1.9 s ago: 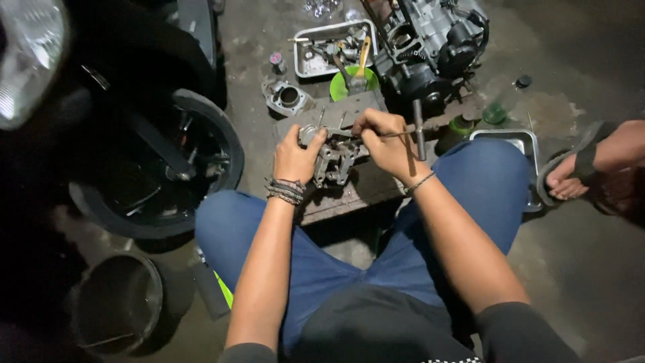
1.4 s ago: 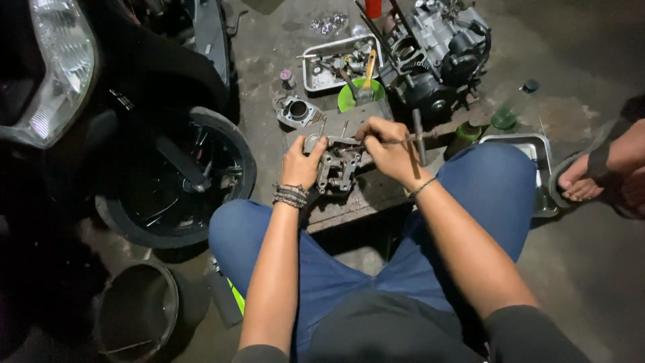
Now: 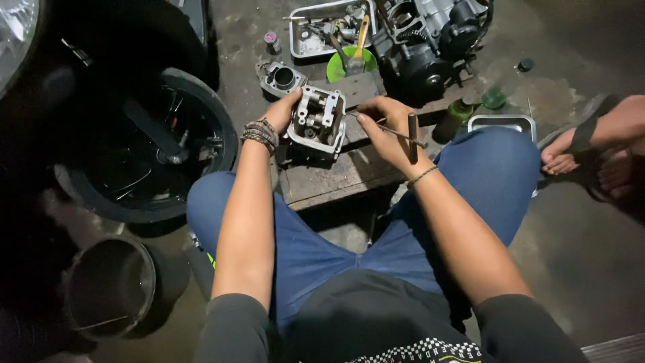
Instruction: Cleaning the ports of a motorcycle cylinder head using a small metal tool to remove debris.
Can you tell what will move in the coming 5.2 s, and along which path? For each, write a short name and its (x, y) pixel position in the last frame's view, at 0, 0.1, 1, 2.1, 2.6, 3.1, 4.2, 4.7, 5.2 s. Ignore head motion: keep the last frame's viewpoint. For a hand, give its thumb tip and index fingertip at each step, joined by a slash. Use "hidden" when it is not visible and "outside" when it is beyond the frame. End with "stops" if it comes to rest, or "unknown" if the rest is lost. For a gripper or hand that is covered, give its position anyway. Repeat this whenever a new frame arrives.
silver cylinder head: (317, 121) (317, 121) (319, 134) (315, 127) (324, 119) (330, 125) (328, 133) (323, 124) (324, 130)
metal T-handle wrench: (391, 130) (389, 130) (385, 124) (421, 116) (410, 109) (402, 112) (406, 115) (399, 123) (383, 143)
left hand: (304, 85)/(299, 98) (305, 89)/(302, 99) (294, 117)/(288, 124) (315, 125)/(287, 104) (306, 125)/(286, 101) (312, 132)/(296, 107) (309, 139)/(293, 117) (295, 126)/(293, 118) (289, 121)/(293, 116)
right hand: (364, 113)/(359, 110) (360, 113)/(357, 112) (358, 118)/(352, 118) (393, 105)/(388, 100) (377, 101)/(373, 98) (365, 100)/(366, 106) (365, 103)/(366, 114) (356, 112)/(357, 112) (345, 122)/(347, 119)

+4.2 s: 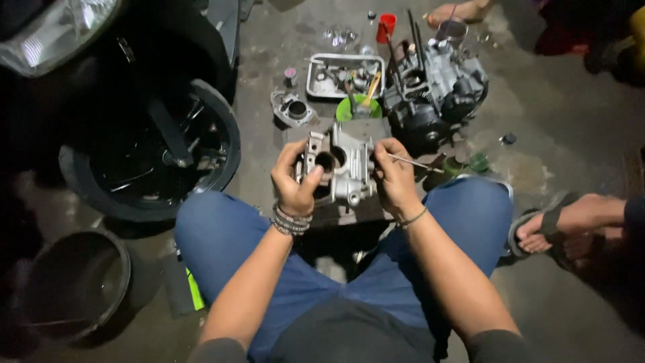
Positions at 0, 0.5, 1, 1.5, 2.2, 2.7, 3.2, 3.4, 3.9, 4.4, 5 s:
silver cylinder head: (340, 164) (335, 155) (332, 160) (322, 164) (329, 157) (316, 160) (316, 163) (317, 159) (325, 161) (338, 162) (325, 160)
metal T-handle wrench: (411, 161) (406, 167) (391, 183) (398, 173) (397, 185) (395, 178) (393, 178) (387, 187) (381, 187) (379, 201) (399, 176)
left hand: (324, 167)/(312, 144) (309, 153)/(307, 144) (301, 147)/(305, 142) (293, 148)/(298, 153) (300, 146)/(300, 141) (288, 138)/(294, 145) (288, 141)/(293, 147) (289, 141)/(294, 139) (302, 150)/(298, 137) (327, 158)/(310, 138) (309, 155)/(293, 138)
right hand: (377, 144)/(375, 154) (367, 150)/(369, 150) (359, 158)/(361, 156) (371, 154)/(370, 155) (367, 162)/(367, 161) (370, 158)/(370, 158) (370, 159)/(370, 160) (362, 167)/(365, 164) (366, 172)/(365, 169) (348, 175)/(358, 179) (377, 162)/(374, 176)

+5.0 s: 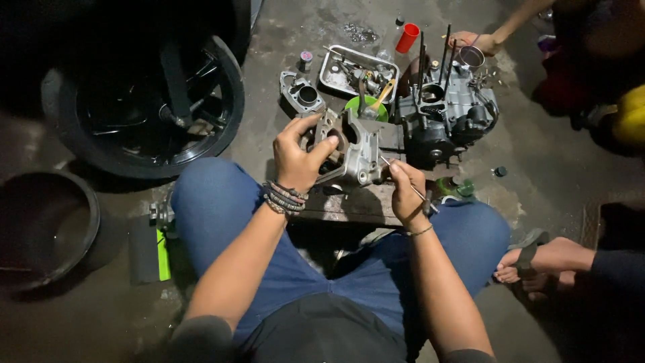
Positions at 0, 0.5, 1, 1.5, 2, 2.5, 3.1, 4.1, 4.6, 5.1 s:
silver cylinder head: (350, 149) (351, 148) (333, 139) (341, 152) (349, 172) (347, 166) (361, 153) (327, 139) (330, 147) (327, 148)
metal T-handle wrench: (410, 184) (391, 203) (424, 176) (399, 170) (382, 165) (377, 169) (393, 180) (401, 169) (400, 166) (399, 163)
left hand: (336, 140)/(322, 119) (338, 138)/(323, 122) (334, 143)/(316, 110) (352, 162)/(348, 129) (359, 188)/(366, 153) (353, 183)/(366, 153) (371, 189)/(357, 117) (310, 115)/(290, 106) (321, 122)/(306, 114) (312, 118)/(305, 122)
right hand: (393, 166)/(385, 178) (375, 166)/(376, 179) (420, 169)/(406, 164) (390, 156)/(391, 138) (373, 152)/(364, 138) (367, 163)/(379, 138) (383, 158)/(389, 145) (405, 167)/(385, 163) (376, 166)/(376, 162) (378, 159)/(380, 161)

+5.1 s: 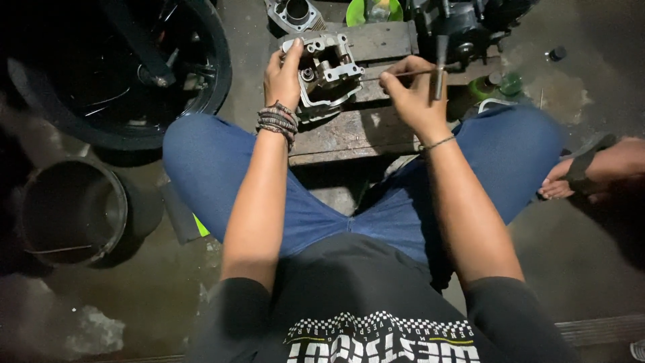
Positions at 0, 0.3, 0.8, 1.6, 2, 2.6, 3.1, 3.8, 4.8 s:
silver cylinder head: (326, 77) (328, 75) (328, 78) (330, 75) (331, 77) (330, 76) (332, 77) (330, 77) (346, 91)
metal T-handle wrench: (411, 74) (413, 69) (406, 71) (407, 77) (419, 75) (408, 76) (404, 85) (404, 89) (412, 81)
left hand: (297, 44)/(296, 52) (301, 47)/(292, 47) (303, 49)/(295, 49) (312, 45)/(299, 47) (310, 45)/(300, 47) (307, 44)/(297, 44) (309, 51)/(300, 48) (305, 48)/(298, 50) (323, 51)/(314, 63)
right hand: (385, 76)/(388, 78) (386, 72)/(389, 77) (381, 78)/(384, 81) (389, 75)/(387, 80) (390, 73)/(393, 76) (384, 84)/(383, 83) (375, 93)/(377, 92) (378, 88)/(382, 88) (383, 91)/(388, 96)

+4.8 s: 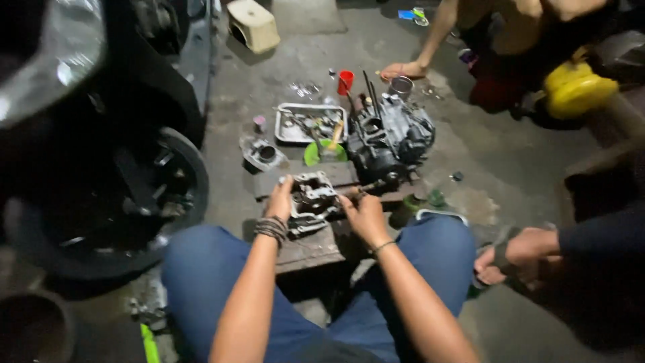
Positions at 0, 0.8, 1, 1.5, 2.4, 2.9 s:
right hand: (341, 200)/(346, 203) (345, 202)/(349, 205) (346, 202)/(350, 201) (349, 192)/(367, 214) (343, 194)/(344, 194) (345, 188)/(349, 187)

